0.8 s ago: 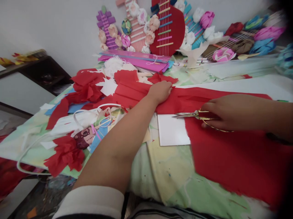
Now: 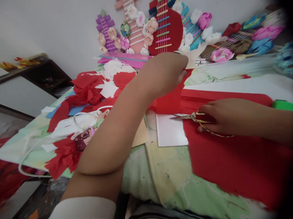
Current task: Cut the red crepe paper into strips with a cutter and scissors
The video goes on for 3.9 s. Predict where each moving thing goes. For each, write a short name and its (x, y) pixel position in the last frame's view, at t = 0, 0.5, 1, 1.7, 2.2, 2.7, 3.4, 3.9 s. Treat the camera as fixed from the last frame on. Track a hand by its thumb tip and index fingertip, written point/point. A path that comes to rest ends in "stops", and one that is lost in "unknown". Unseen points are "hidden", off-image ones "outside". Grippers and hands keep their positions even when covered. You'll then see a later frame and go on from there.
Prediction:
gold-handled scissors: (195, 117) (190, 115) (191, 117) (191, 118) (185, 118) (184, 120) (183, 119) (179, 119)
large red crepe paper sheet: (211, 139) (211, 139) (211, 140) (210, 142) (208, 143) (208, 143) (210, 142) (207, 144)
left hand: (183, 72)/(176, 79) (195, 71)/(184, 80) (172, 75)/(170, 80) (167, 88)/(166, 91) (175, 80)/(172, 85) (178, 72)/(174, 79) (166, 86)/(166, 90) (171, 77)/(171, 81)
right hand: (199, 127)/(207, 121) (194, 125)/(202, 120) (193, 126)/(202, 121) (195, 130)/(204, 124) (187, 131)/(197, 123) (183, 128)/(193, 125) (187, 127)/(197, 124) (180, 133)/(192, 123)

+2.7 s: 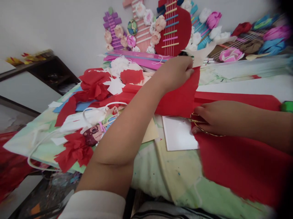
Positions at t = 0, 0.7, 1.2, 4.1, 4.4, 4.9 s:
gold-handled scissors: (193, 119) (192, 117) (188, 118) outside (274, 115) (260, 112)
large red crepe paper sheet: (220, 142) (219, 142) (217, 144) (224, 133) (235, 137) (242, 136)
green utility cutter: (287, 106) hidden hidden outside outside outside
left hand: (190, 70)/(186, 76) (174, 85)/(173, 88) (182, 75)/(180, 79) (160, 70)/(157, 65) (176, 93)/(171, 92) (180, 122)/(175, 110)
right hand: (193, 127)/(203, 124) (196, 126)/(206, 123) (190, 131)/(201, 122) outside (270, 128)/(271, 118) (262, 123)/(263, 116)

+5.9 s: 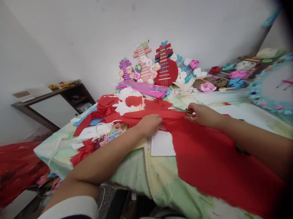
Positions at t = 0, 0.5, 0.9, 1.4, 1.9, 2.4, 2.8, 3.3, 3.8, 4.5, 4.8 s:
gold-handled scissors: (189, 112) (168, 129) (170, 123) (176, 119) (183, 127) (179, 124) (183, 125) (185, 123) (188, 125) (187, 126) (187, 128)
large red crepe paper sheet: (204, 146) (203, 153) (200, 151) (200, 150) (200, 154) (200, 153) stops
left hand: (159, 124)/(159, 126) (157, 130)/(159, 125) (161, 134)/(162, 124) (161, 132)/(163, 129) (164, 130)/(164, 129) (163, 127)/(163, 129) (165, 131)/(166, 132) (162, 123)/(161, 126) (155, 131)/(159, 132) (158, 132)/(159, 130) (161, 132)/(161, 132)
right hand: (186, 118)/(188, 115) (171, 132)/(171, 130) (172, 129)/(172, 126) (169, 124)/(175, 123) (175, 134)/(184, 132) (170, 130)/(180, 129) (173, 129)/(182, 129) (174, 127)/(184, 128) (177, 129)/(184, 129) (178, 131)/(183, 132) (178, 133)/(184, 133)

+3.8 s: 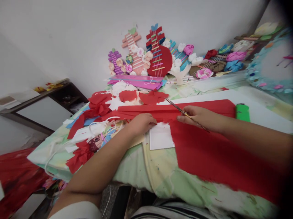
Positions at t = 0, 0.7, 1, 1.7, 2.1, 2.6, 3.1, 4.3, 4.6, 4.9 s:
gold-handled scissors: (186, 114) (185, 116) (185, 118) (200, 103) (189, 104) (178, 101) (198, 115) (203, 112) (215, 116) (202, 144)
large red crepe paper sheet: (201, 141) (199, 140) (199, 141) (204, 136) (206, 135) (192, 127) (187, 130) (185, 122) (188, 121) (181, 118)
left hand: (153, 124)/(157, 125) (156, 124)/(157, 123) (159, 124)/(159, 125) (152, 91)/(157, 88) (154, 111)/(150, 106) (140, 102)/(138, 102) (165, 142)/(155, 140) (169, 135)/(165, 136) (165, 132)/(164, 136) (161, 126)/(162, 132)
right hand: (175, 120)/(182, 119) (177, 122)/(181, 122) (177, 123)/(182, 123) (189, 108)/(198, 113) (186, 110)/(190, 105) (177, 107)/(179, 103) (194, 127)/(198, 118) (191, 121)/(200, 118) (199, 124)/(213, 124) (198, 153)/(214, 151)

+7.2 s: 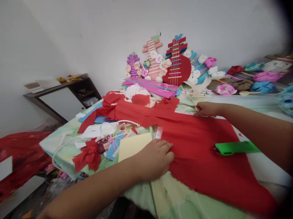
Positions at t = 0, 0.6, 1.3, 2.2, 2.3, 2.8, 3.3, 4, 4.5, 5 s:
gold-handled scissors: (197, 108) (206, 105) (180, 102) (200, 107) (200, 107) (192, 107) (187, 133) (232, 129) (249, 130) (265, 132)
large red crepe paper sheet: (195, 140) (205, 146) (209, 144) (202, 146) (202, 147) (205, 148) (211, 166) (205, 151) (200, 146) (202, 137)
green utility cutter: (236, 148) (236, 148) (236, 148) (236, 148) (236, 148) (236, 148) (236, 148) (237, 149) (246, 140) (252, 133)
left hand: (169, 165)/(170, 158) (174, 169)/(174, 161) (182, 159)/(184, 153) (174, 148)/(173, 147) (172, 137)/(169, 136) (164, 127)/(162, 123) (166, 124)/(168, 119) (168, 116)/(167, 114) (166, 111)/(165, 108) (166, 105)/(166, 102)
right hand: (195, 112)/(200, 113) (202, 109)/(207, 109) (176, 110)/(181, 104) (196, 114)/(205, 112) (197, 115)/(204, 112) (187, 114)/(194, 111) (184, 142)/(192, 137) (225, 141)/(227, 133) unknown

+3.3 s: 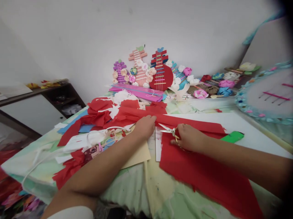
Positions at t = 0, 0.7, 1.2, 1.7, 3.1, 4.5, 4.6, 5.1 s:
gold-handled scissors: (174, 131) (206, 125) (218, 125) (229, 125) (207, 107) (207, 109) stops
large red crepe paper sheet: (195, 158) (190, 146) (186, 143) (187, 134) (186, 136) (187, 144) stops
green utility cutter: (233, 137) (211, 140) (217, 133) (221, 127) (231, 131) stops
left hand: (155, 126)/(156, 121) (157, 119)/(155, 117) (154, 114)/(154, 112) (154, 109)/(154, 105) (181, 167)/(176, 146) (180, 169)/(178, 147) stops
right hand: (172, 141)/(178, 135) (204, 136)/(205, 128) unknown

